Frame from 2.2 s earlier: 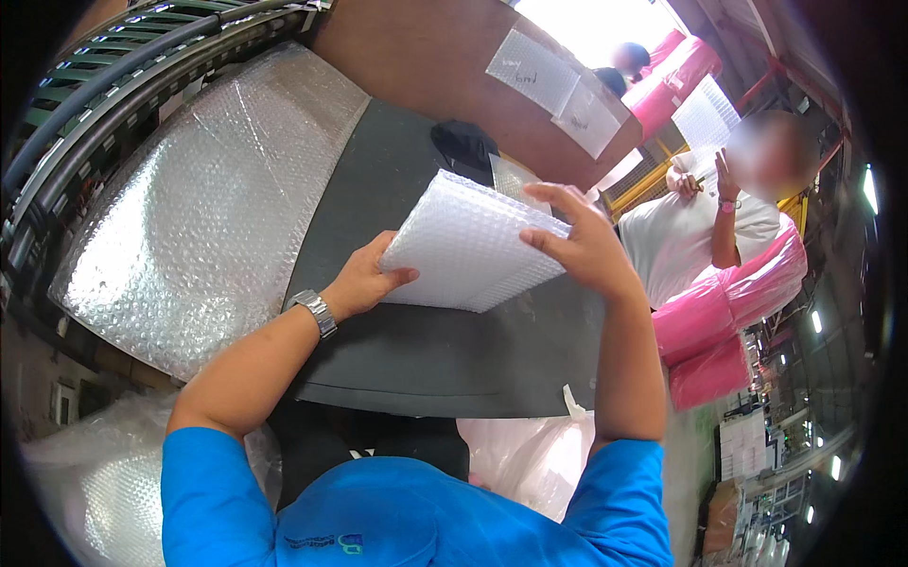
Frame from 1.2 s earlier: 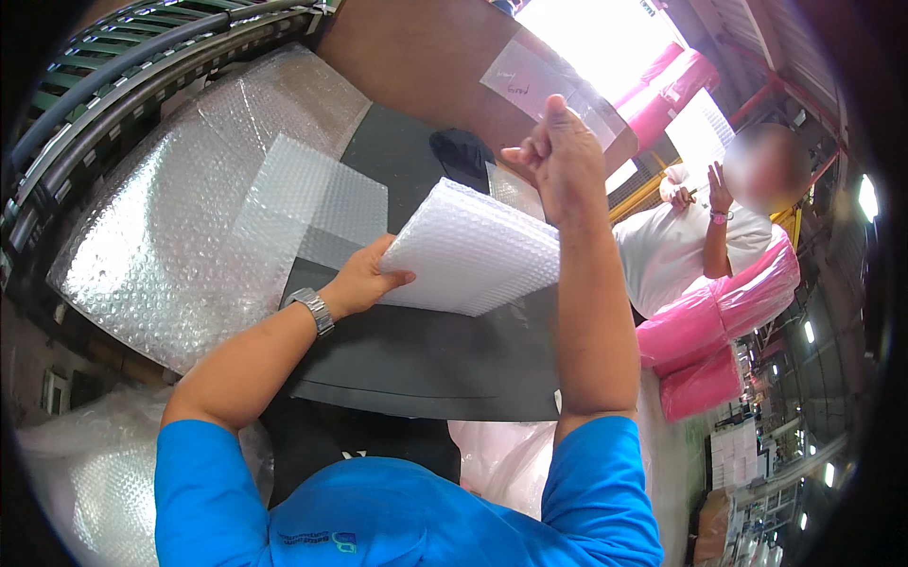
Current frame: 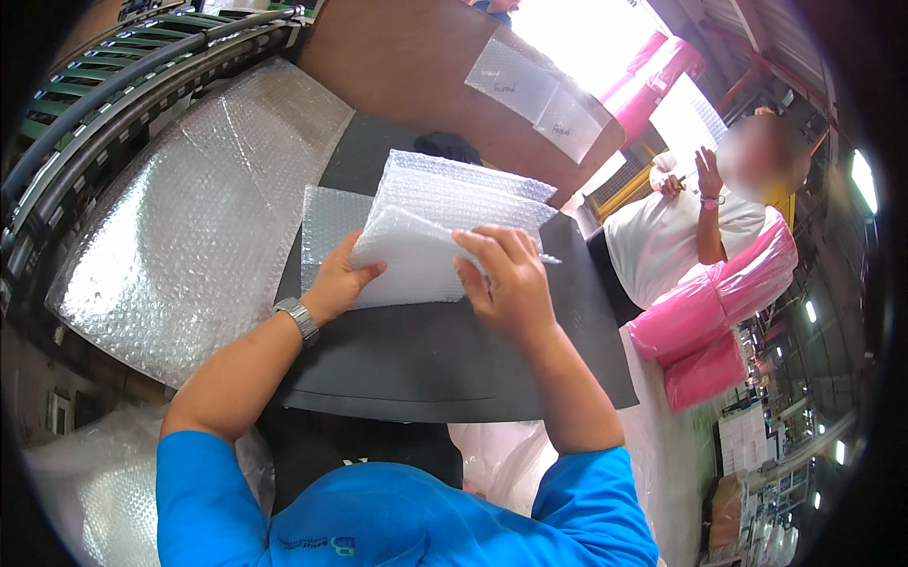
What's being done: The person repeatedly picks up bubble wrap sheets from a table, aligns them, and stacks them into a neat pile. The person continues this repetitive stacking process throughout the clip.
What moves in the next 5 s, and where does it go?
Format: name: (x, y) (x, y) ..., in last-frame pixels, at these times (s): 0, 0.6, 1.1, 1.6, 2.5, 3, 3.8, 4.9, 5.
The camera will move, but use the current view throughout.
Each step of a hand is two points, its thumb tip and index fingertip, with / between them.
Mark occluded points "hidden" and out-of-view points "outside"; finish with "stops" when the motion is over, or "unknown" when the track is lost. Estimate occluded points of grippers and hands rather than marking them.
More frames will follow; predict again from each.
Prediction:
stack of bubble wrap sheets: (443, 231) (457, 233) (446, 257) (428, 202) (511, 259) (607, 491) hidden (632, 500) (632, 500)
stack of bubble wrap sheets: (332, 224) (332, 224) (332, 224) (332, 224) (332, 224) (409, 262) (404, 286) (476, 343) (495, 335)
left hand: (384, 265)/(381, 237) (373, 257)/(377, 230) (371, 262)/(387, 234) (371, 251)/(368, 220) (394, 277)/(389, 260) (345, 308)/(352, 278) (341, 280)/(334, 241) (380, 297)/(383, 273) (368, 276)/(363, 239)
right hand: (464, 263)/(463, 239) (533, 281)/(542, 277) (485, 283)/(495, 273) (576, 296)/(570, 296) (491, 305)/(485, 285) (622, 521)/(615, 520) (471, 297)/(484, 281) (477, 344)/(476, 325) (500, 344)/(495, 326)

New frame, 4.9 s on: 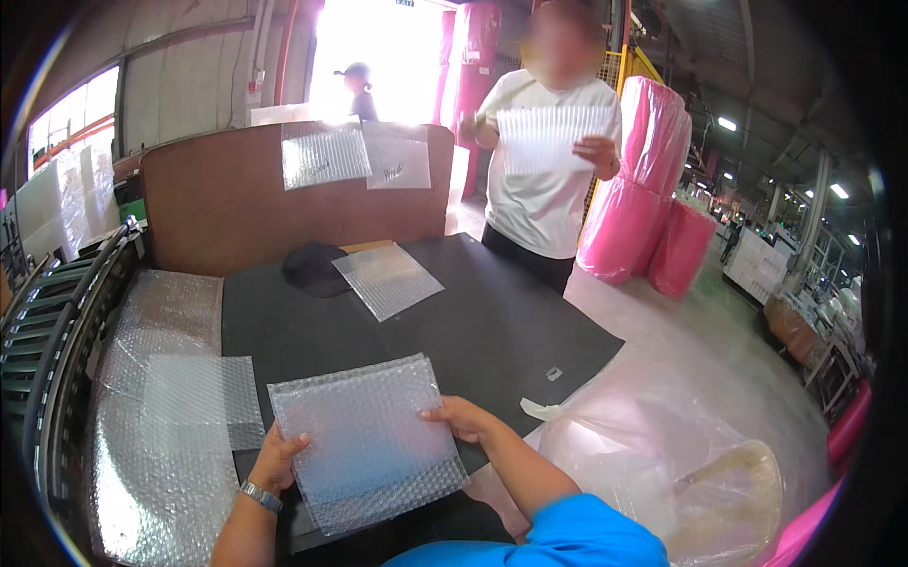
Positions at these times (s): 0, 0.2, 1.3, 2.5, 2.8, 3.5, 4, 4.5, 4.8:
stack of bubble wrap sheets: (366, 442) (374, 428) (353, 444) (348, 399) (356, 372) (310, 359) (282, 357) (292, 367) (378, 391)
left hand: (307, 434)/(302, 411) (289, 423)/(270, 395) (274, 426)/(254, 404) (336, 436)/(307, 392) (332, 427)/(320, 407) (294, 411)/(284, 390) (249, 398)/(268, 394) (258, 402)/(273, 400) (341, 448)/(333, 427)
right hand: (417, 416)/(414, 397) (434, 405)/(426, 390) (401, 422)/(403, 413) (370, 383)/(347, 328) (349, 307)/(345, 275) (457, 350)/(459, 366) (419, 459)/(414, 444) (421, 465)/(418, 448) (421, 448)/(413, 434)

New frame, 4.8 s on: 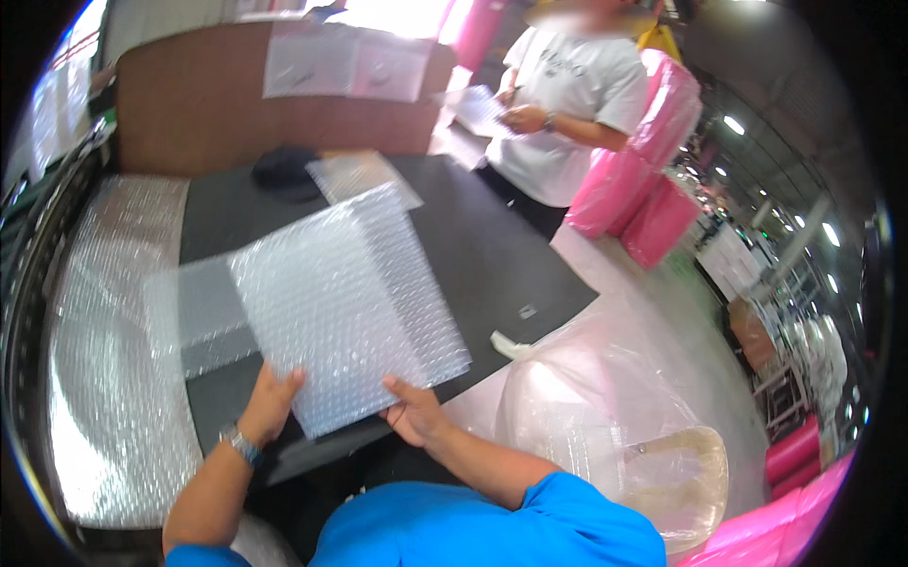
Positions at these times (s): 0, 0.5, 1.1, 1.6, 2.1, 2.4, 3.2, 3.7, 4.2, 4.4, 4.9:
stack of bubble wrap sheets: (348, 309) (594, 371) (592, 455) (592, 455) (592, 455) (592, 455) (592, 455) (592, 455) hidden hidden hidden
stack of bubble wrap sheets: (199, 315) (220, 309) (242, 315) (273, 325) (284, 329) (291, 320) (335, 287) (318, 309) (336, 308) (329, 307) (318, 304)
left hand: (302, 372)/(294, 347) (264, 369)/(253, 345) (273, 377)/(256, 345) (297, 377)/(287, 339) (252, 352)/(234, 328) (246, 343)/(210, 310) (251, 348)/(218, 298) (269, 357)/(257, 322) (287, 358)/(276, 327) (289, 356)/(279, 323) (290, 354)/(282, 322)
right hand: (389, 377)/(380, 360) (609, 414)/(604, 406) (615, 491)/(633, 502) (434, 333)/(449, 299) (335, 339)/(333, 302) (349, 344)/(362, 292) (396, 320)/(394, 290) (384, 337)/(383, 312) (453, 264)/(471, 232) (333, 227)/(333, 184) (278, 117)/(279, 154)

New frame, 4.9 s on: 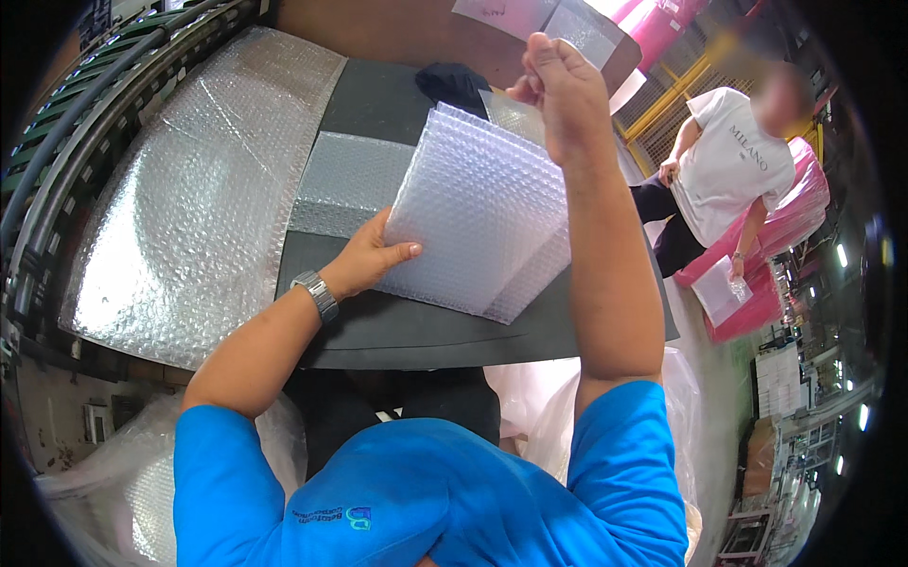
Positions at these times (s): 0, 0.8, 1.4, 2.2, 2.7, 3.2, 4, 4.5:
stack of bubble wrap sheets: (480, 213) (478, 213) (455, 179) (479, 195) (465, 193) (400, 154) (682, 301) (586, 467)
stack of bubble wrap sheets: (348, 184) (348, 184) (348, 184) (348, 184) (348, 184) (348, 184) (363, 193) (381, 206)
left hand: (418, 249)/(419, 216) (414, 246)/(411, 214) (393, 224)/(384, 191) (439, 230)/(432, 204) (416, 240)/(410, 238) (362, 186)/(365, 176) (400, 239)/(400, 213) (370, 252)/(373, 228)
right hand: (540, 30)/(517, 61) (600, 112)/(590, 127) (555, 263)/(553, 263) (505, 279)/(499, 277) (490, 284)/(479, 289) (501, 259)/(493, 277) (690, 371)/(681, 346) (618, 490)/(633, 503)

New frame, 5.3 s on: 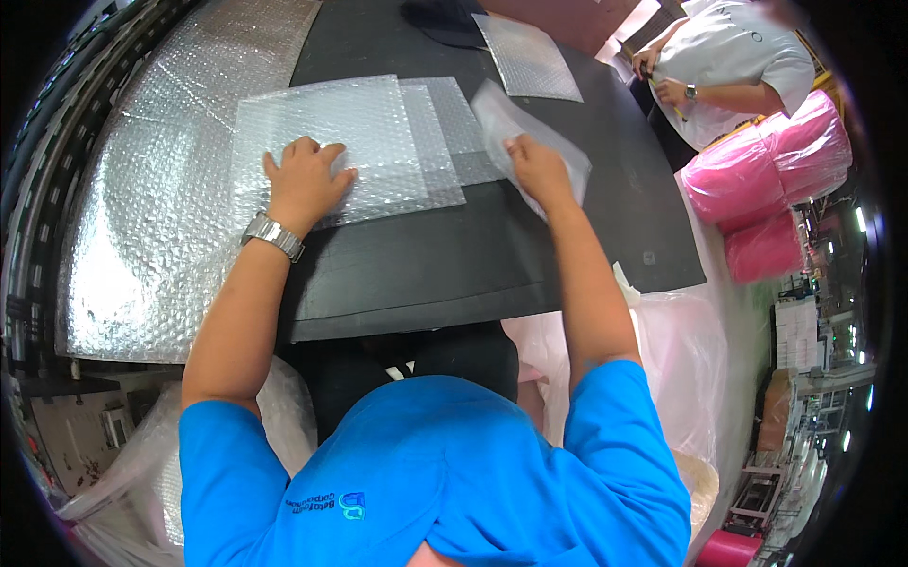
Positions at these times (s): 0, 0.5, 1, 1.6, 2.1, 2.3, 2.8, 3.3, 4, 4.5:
stack of bubble wrap sheets: (348, 152) (361, 162) (398, 172) (488, 138) (496, 176) (480, 163) (470, 156) (482, 176) (485, 145) (479, 139)
single bubble wrap sheet: (532, 146) (407, 139) hidden hidden hidden hidden hidden hidden hidden hidden
left hand: (346, 174)/(337, 149) (275, 129)/(241, 122) (329, 146)/(312, 134) (390, 183)/(383, 142) (403, 217)/(396, 153) (392, 203)/(383, 149) (393, 194)/(385, 153) (396, 206)/(390, 173) (401, 193)/(393, 173) (400, 190)/(391, 160)
right hand: (507, 147)/(517, 138) (451, 86)/(494, 61) (464, 165)/(489, 150) (522, 201)/(526, 180) (536, 218)/(548, 188) (536, 212)/(550, 177) (515, 212)/(522, 190) (510, 223)/(513, 206) (506, 221)/(512, 208) (592, 204)/(575, 180)

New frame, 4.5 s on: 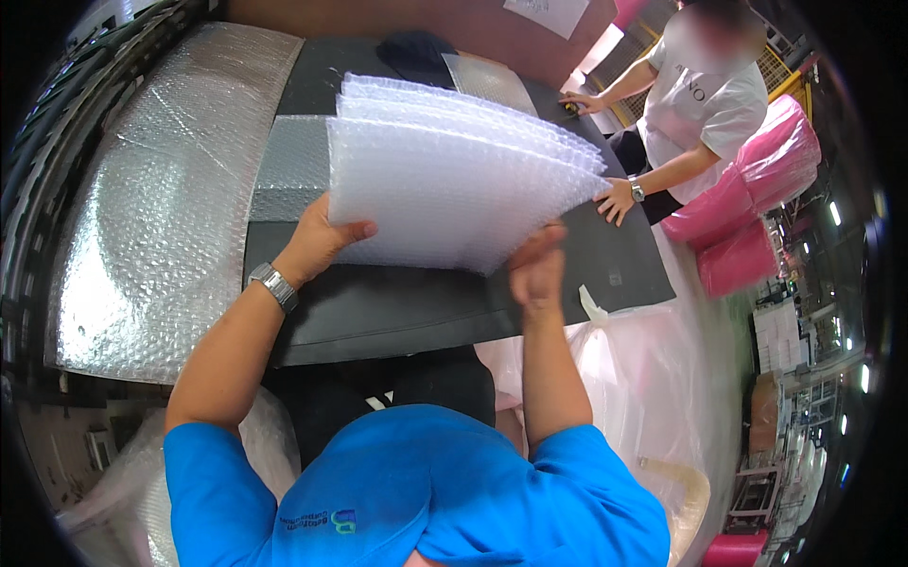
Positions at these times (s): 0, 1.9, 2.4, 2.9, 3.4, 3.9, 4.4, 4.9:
left hand: (376, 226)/(367, 198) (380, 223)/(373, 189) (386, 229)/(382, 194) (393, 232)/(389, 198) (393, 230)/(389, 196) (387, 226)/(381, 195) (382, 224)/(376, 191) (380, 221)/(373, 188)
right hand: (555, 232)/(539, 211) (552, 23)/(535, 46) (518, 10)/(505, 23) outside/(403, 10) (365, 75)/(393, 76) (453, 9)/(460, 24) (509, 7)/(508, 22) (578, 41)/(563, 50)

